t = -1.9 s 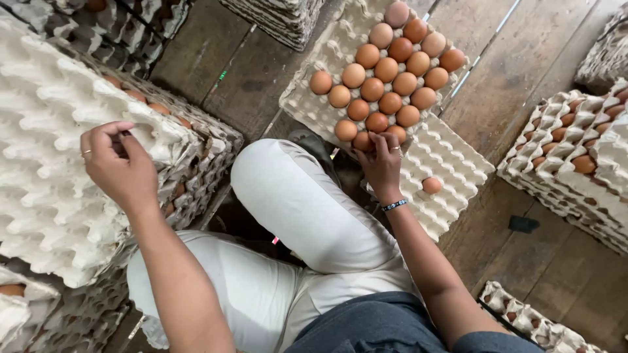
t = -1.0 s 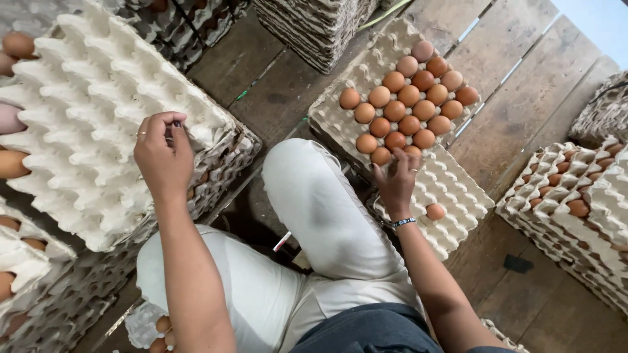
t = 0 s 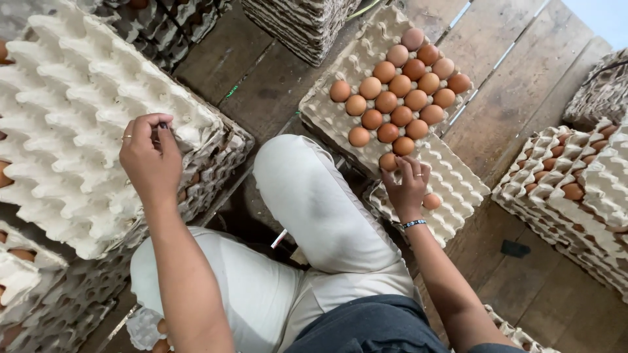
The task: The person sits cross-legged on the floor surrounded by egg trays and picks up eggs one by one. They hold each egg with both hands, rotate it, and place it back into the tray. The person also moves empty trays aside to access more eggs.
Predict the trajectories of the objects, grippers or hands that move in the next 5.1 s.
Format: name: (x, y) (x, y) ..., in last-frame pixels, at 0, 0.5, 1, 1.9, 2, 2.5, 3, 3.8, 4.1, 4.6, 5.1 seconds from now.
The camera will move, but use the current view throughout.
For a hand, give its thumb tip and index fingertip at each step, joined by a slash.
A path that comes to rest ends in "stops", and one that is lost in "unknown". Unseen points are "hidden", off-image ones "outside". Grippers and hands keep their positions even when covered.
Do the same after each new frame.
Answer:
pale pink egg: outside outside outside hidden hidden hidden hidden (123, 167) (152, 161) (151, 206) (131, 197)
light tan egg: outside outside outside outside outside outside (55, 177) (4, 204) outside stops
brown egg: (4, 174) (4, 174) (4, 174) (10, 207) outside outside (9, 205) outside outside stops
left hand: (162, 128)/(171, 122) (133, 148)/(136, 137) (43, 215)/outside (10, 201)/outside outside outside (38, 189)/(8, 201) (64, 196)/(20, 194) (85, 204)/(61, 189) (110, 216)/(115, 201) (78, 220)/(96, 195)
right hand: (382, 169)/(395, 158) (359, 144)/(355, 126) (183, 200)/(166, 189) outside outside outside (99, 176)/(56, 162) (107, 187)/(92, 160) (119, 129)/(116, 161) (145, 169)/(152, 197) (118, 183)/(111, 195)

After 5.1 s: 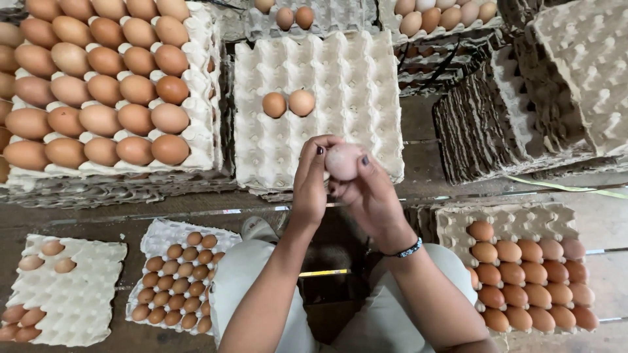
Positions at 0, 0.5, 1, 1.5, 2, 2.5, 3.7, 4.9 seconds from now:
pale pink egg: (343, 162) (337, 154) (344, 150) (342, 152) (342, 149) (332, 158) (336, 159) (351, 159)
left hand: (320, 149)/(341, 145) (310, 158)/(332, 140) (341, 175)/(329, 166) (327, 162)/(327, 169) (315, 160)/(300, 141) (333, 181)/(324, 140) (330, 165)/(334, 141) (339, 163)/(340, 142)
right hand: (364, 155)/(340, 150) (330, 175)/(353, 139) (356, 153)/(355, 142) (348, 160)/(356, 142) (329, 169)/(354, 135) (325, 176)/(339, 147) (359, 155)/(344, 139) (346, 164)/(350, 130)

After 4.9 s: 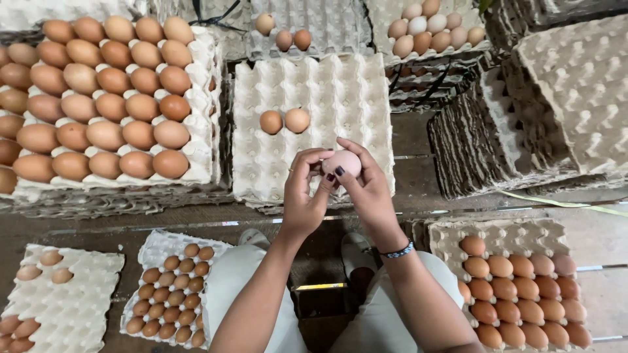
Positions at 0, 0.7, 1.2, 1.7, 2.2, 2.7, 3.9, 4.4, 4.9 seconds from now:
pale pink egg: (342, 165) (364, 171) (435, 191) (425, 250) (465, 289) (462, 258) (482, 254) stops
light tan egg: (297, 120) (297, 120) (297, 120) (297, 120) (297, 120) (297, 120) (297, 120) (297, 120) (301, 132)
left hand: (333, 171)/(334, 151) (357, 185)/(360, 159) (355, 177)/(365, 166) (358, 186)/(365, 179) (365, 186)/(372, 182) (364, 192)/(377, 186) (359, 203)/(376, 202) (262, 163)/(257, 151) (270, 127)/(269, 120)
right hand: (340, 172)/(343, 140) (358, 173)/(364, 157) (491, 180)/(457, 182) (459, 250)/(451, 250) (470, 286)/(487, 292) (459, 261)/(487, 262) (433, 213)/(427, 220) (306, 163)/(302, 136) (310, 137)/(311, 116)

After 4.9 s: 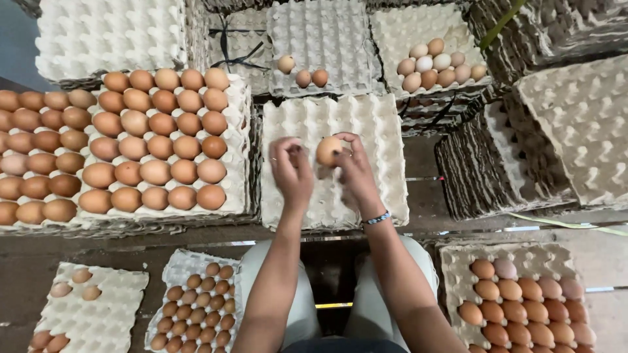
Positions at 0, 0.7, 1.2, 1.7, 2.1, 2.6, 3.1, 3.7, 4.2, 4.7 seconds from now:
light tan egg: (330, 151) (340, 147) (343, 152) (343, 152) (341, 157) (347, 160) (330, 161) (328, 169) (356, 163) (358, 155)
left hand: (301, 147)/(301, 141) (340, 156)/(333, 134) (347, 162)/(337, 140) (349, 160)/(341, 141) (352, 163)/(343, 144) (355, 168)/(351, 146) (339, 157)/(341, 153) (295, 140)/(305, 165) (317, 148)/(311, 143) (363, 173)/(355, 143)
right hand: (337, 155)/(338, 136) (336, 162)/(348, 135) (330, 164)/(348, 140) (331, 160)/(347, 146) (359, 144)/(349, 151) (362, 143)/(356, 156) (354, 150)/(342, 150) (317, 175)/(324, 153) (371, 145)/(355, 151) (364, 143)/(355, 143)

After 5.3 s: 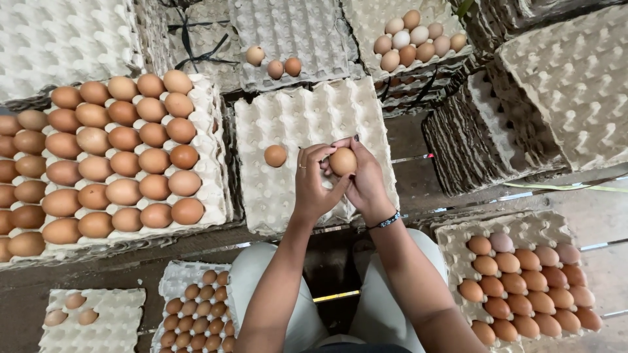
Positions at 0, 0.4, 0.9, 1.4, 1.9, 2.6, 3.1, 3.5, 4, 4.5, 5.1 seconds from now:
light tan egg: (342, 161) (341, 163) (341, 163) (338, 163) (332, 164) (323, 166) (327, 168) (327, 162) (339, 170) stops
left hand: (354, 172)/(336, 150) (359, 172)/(339, 149) (354, 172)/(335, 150) (348, 169)/(335, 155) (347, 170)/(329, 132) (349, 179)/(327, 141) (323, 159)/(332, 160) (317, 160)/(327, 144) (338, 169)/(342, 142) (342, 183)/(345, 152) (338, 182)/(343, 157)
right hand: (355, 140)/(335, 146) (350, 146)/(335, 143) (347, 145)/(334, 142) (332, 174)/(326, 153) (336, 158)/(323, 149) (329, 144)/(326, 173) (336, 154)/(317, 175) (344, 154)/(323, 160) (349, 146)/(336, 156) stops

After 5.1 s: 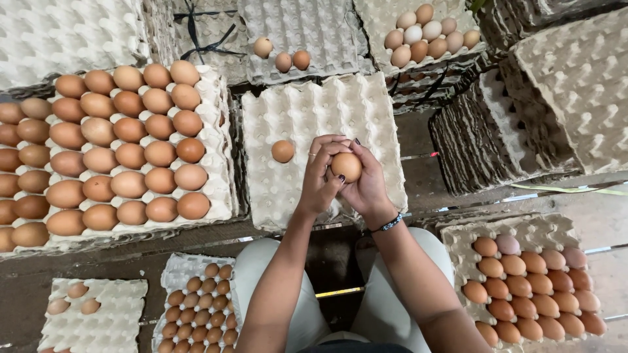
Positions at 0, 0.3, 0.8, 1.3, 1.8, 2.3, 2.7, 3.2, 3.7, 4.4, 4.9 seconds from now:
light tan egg: (345, 167) (345, 168) (348, 167) (348, 168) (343, 170) (319, 164) (315, 141) (329, 148) (352, 137) (344, 130) (347, 130)
left hand: (346, 179)/(352, 153) (346, 178)/(350, 153) (349, 182)/(356, 153) (348, 178)/(355, 155) (343, 174)/(350, 156) (301, 157)/(313, 135) (326, 181)/(295, 135) (345, 162)/(322, 126) (358, 158)/(348, 117) (352, 145)/(339, 111) (353, 143)/(347, 110)
right hand: (358, 145)/(343, 149) (359, 145)/(344, 148) (362, 146)/(350, 149) (361, 146)/(351, 153) (356, 147)/(348, 154) (315, 148)/(309, 145) (310, 153)/(313, 129) (337, 122)/(323, 134) (356, 148)/(348, 118) (354, 136)/(340, 112) (354, 136)/(340, 114)

